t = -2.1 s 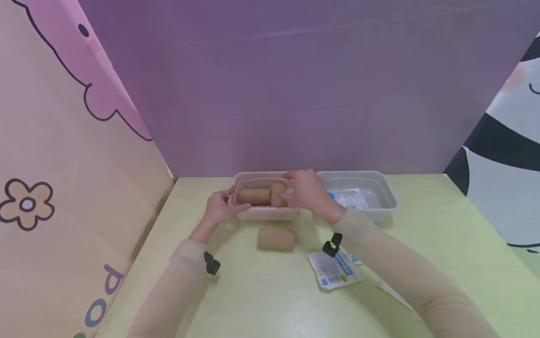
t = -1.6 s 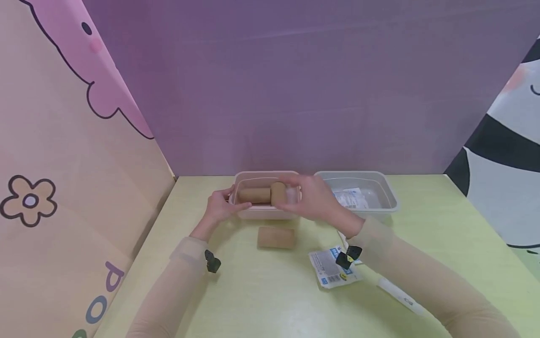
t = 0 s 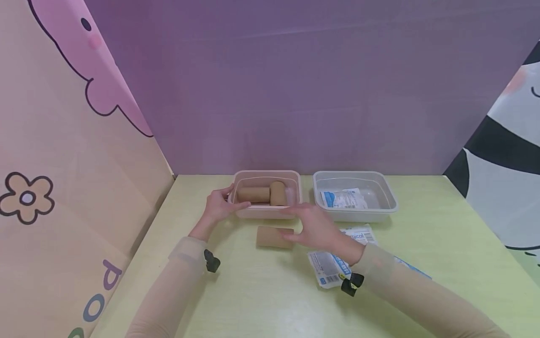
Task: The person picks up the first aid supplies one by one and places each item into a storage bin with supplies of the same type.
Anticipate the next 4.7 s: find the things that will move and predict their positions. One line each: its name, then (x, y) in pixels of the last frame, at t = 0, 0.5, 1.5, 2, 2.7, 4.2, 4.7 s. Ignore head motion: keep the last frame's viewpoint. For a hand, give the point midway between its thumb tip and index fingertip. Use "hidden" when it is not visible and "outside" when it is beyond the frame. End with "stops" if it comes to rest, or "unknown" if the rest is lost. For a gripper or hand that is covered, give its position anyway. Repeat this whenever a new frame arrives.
tan bandage roll: (275, 237) (275, 237) (275, 237) (275, 237) (274, 234) (268, 188) (269, 183)
right hand: (290, 220) (289, 222) (288, 230) (287, 236) (287, 231) (283, 186) (284, 181)

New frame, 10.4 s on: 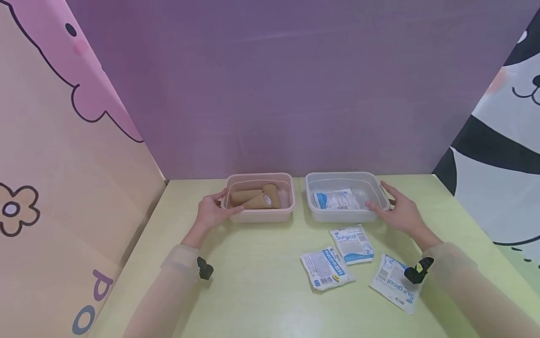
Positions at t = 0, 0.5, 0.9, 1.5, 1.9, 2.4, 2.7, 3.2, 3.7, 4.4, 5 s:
left hand: (247, 196) (246, 196) (247, 196) (248, 188) (265, 187) (289, 194) (303, 197) (321, 217) (332, 236) (341, 252) (344, 263)

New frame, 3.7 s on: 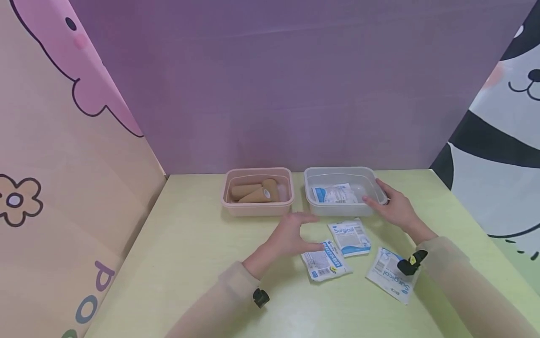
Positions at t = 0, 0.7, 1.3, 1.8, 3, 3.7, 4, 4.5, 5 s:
white packet with blue stripe and yellow mark: (325, 261) (325, 261) (325, 261) (326, 260) (322, 230) (324, 200) (324, 193) (329, 186) (332, 182)
left hand: (330, 230) (338, 245) (342, 256) (342, 261) (333, 227) (330, 198) (331, 192) (336, 184) (339, 182)

